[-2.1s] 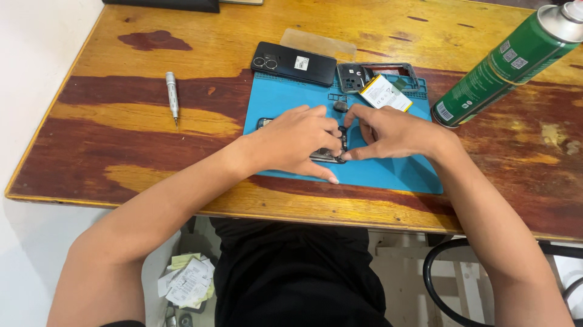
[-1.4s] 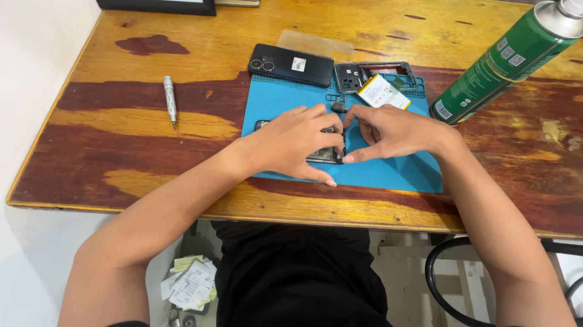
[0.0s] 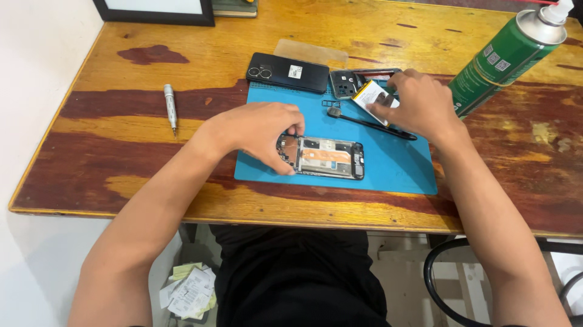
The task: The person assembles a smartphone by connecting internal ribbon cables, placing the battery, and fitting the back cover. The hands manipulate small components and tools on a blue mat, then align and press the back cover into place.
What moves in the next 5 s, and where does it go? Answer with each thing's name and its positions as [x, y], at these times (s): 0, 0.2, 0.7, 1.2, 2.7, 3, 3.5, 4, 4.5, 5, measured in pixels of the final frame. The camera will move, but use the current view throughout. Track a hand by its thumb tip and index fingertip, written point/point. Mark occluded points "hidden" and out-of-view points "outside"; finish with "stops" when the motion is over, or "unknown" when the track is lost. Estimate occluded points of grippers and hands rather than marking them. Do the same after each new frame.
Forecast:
white and silver phone battery with yellow edges: [376, 101] [375, 100] [378, 98] [372, 100] [381, 110] stops
black cleaning brush: [372, 125] [372, 125] [372, 125] [372, 125] [377, 140] [366, 160] [364, 160] [376, 153] [388, 86] [379, 85]
left hand: [289, 173]/[292, 136] [307, 152]/[300, 117] [300, 105]/[295, 107] [299, 107]/[295, 111] [315, 191]/[319, 172] [315, 194]/[313, 176] [313, 191]/[310, 175] [315, 195]/[317, 154] [317, 185]/[324, 142] [310, 178]/[317, 140]
right hand: [372, 110]/[393, 88] [366, 116]/[386, 85] [374, 117]/[387, 82] [367, 123]/[370, 84] [372, 138]/[369, 143] [372, 152]/[377, 162] [361, 153]/[373, 161] [369, 149]/[379, 154] [393, 93]/[390, 78] [371, 127]/[382, 109]

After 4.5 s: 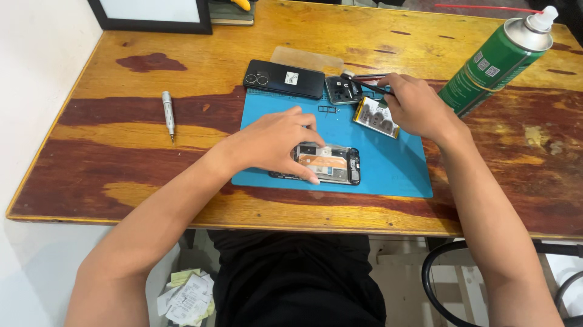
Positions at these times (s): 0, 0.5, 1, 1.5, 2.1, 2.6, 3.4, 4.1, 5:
white and silver phone battery with yellow edges: [377, 118] [374, 115] [377, 119] [354, 122] [345, 140] [347, 140] [363, 116] [332, 152] [326, 158]
left hand: [313, 188]/[319, 146] [307, 181]/[312, 144] [296, 191]/[310, 143] [303, 167]/[311, 146] [304, 177]/[310, 144] [310, 173]/[308, 144] [309, 187]/[309, 144] [301, 189]/[297, 145] [301, 190]/[303, 146]
right hand: [386, 97]/[382, 82] [366, 130]/[376, 112] [373, 133]/[384, 98] [364, 127]/[366, 104] [346, 169]/[348, 134] [352, 165]/[343, 133] [364, 128]/[360, 113] [337, 153]/[320, 131] [329, 185]/[307, 143]

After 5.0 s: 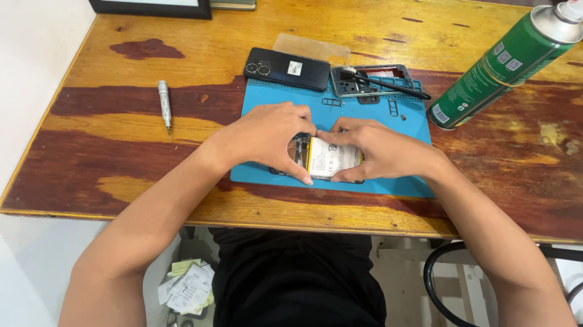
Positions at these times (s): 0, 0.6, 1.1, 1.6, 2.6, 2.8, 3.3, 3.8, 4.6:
left hand: [306, 187]/[308, 141] [308, 187]/[312, 139] [313, 124]/[309, 121] [308, 130]/[304, 123] [295, 155]/[300, 126] [298, 153]/[304, 131] [303, 169]/[307, 132] [304, 171]/[308, 135] [307, 175]/[304, 141]
right hand: [335, 183]/[313, 139] [336, 180]/[320, 140] [328, 173]/[313, 135] [332, 171]/[320, 138] [332, 174]/[320, 137] [332, 173]/[320, 137] [328, 174]/[318, 137] stops

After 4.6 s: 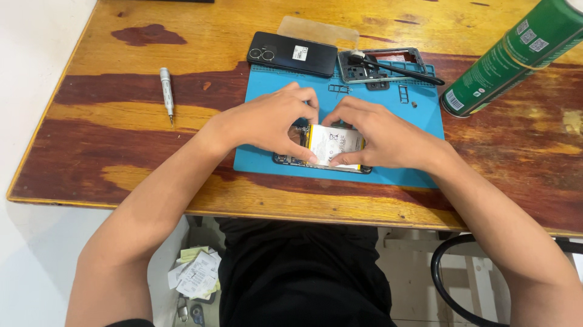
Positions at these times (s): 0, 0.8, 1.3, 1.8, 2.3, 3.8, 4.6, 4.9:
left hand: [311, 165]/[309, 130] [309, 166]/[312, 126] [300, 162]/[313, 122] [297, 158]/[310, 123] [306, 158]/[314, 117] [309, 125]/[301, 114] stops
right hand: [333, 167]/[325, 128] [336, 164]/[326, 128] [336, 168]/[323, 131] [335, 170]/[325, 134] [362, 146]/[366, 124] [315, 185]/[300, 148] [317, 173]/[307, 133] [317, 176]/[310, 134]

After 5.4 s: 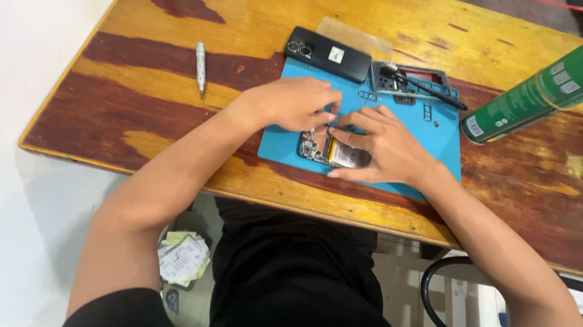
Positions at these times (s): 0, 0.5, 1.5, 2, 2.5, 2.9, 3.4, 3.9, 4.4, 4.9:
left hand: [329, 121]/[330, 113] [326, 133]/[329, 114] [321, 142]/[331, 118] [323, 140]/[330, 118] [323, 143]/[331, 119] [329, 170]/[345, 122] [339, 193]/[354, 157] [349, 219]/[383, 168] [353, 213]/[390, 156] [351, 106]/[358, 96]
right hand: [334, 179]/[333, 134] [340, 178]/[336, 147] [337, 182]/[333, 151] [333, 172]/[332, 151] [343, 173]/[341, 146] [377, 119]/[383, 125] [391, 106]/[407, 115] [398, 103]/[410, 110] [398, 102]/[409, 108] [419, 101]/[424, 90]

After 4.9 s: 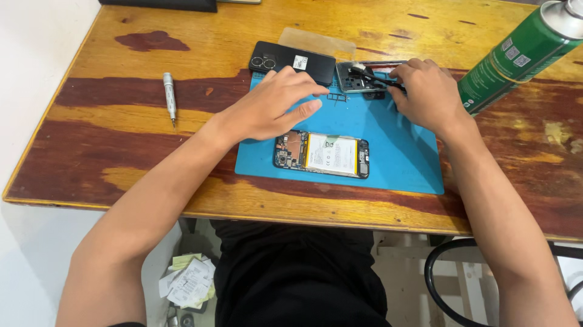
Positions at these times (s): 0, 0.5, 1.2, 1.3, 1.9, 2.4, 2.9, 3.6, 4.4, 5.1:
black cleaning brush: [384, 82] [380, 90] [354, 123] [346, 128] [333, 135] [332, 117] [330, 136] [326, 120] [334, 151] [329, 138]
left hand: [318, 106]/[326, 96] [319, 109]/[328, 99] [317, 105]/[324, 106] [317, 104]/[324, 107] [316, 103]/[323, 107] [316, 104]/[322, 109] stops
right hand: [393, 89]/[396, 78] [389, 97]/[391, 88] [374, 127]/[363, 119] [366, 135]/[352, 126] [344, 138]/[322, 129] [354, 124]/[338, 114] [339, 138]/[320, 127] [348, 127]/[332, 116] [357, 153]/[338, 146] [330, 136]/[352, 129]

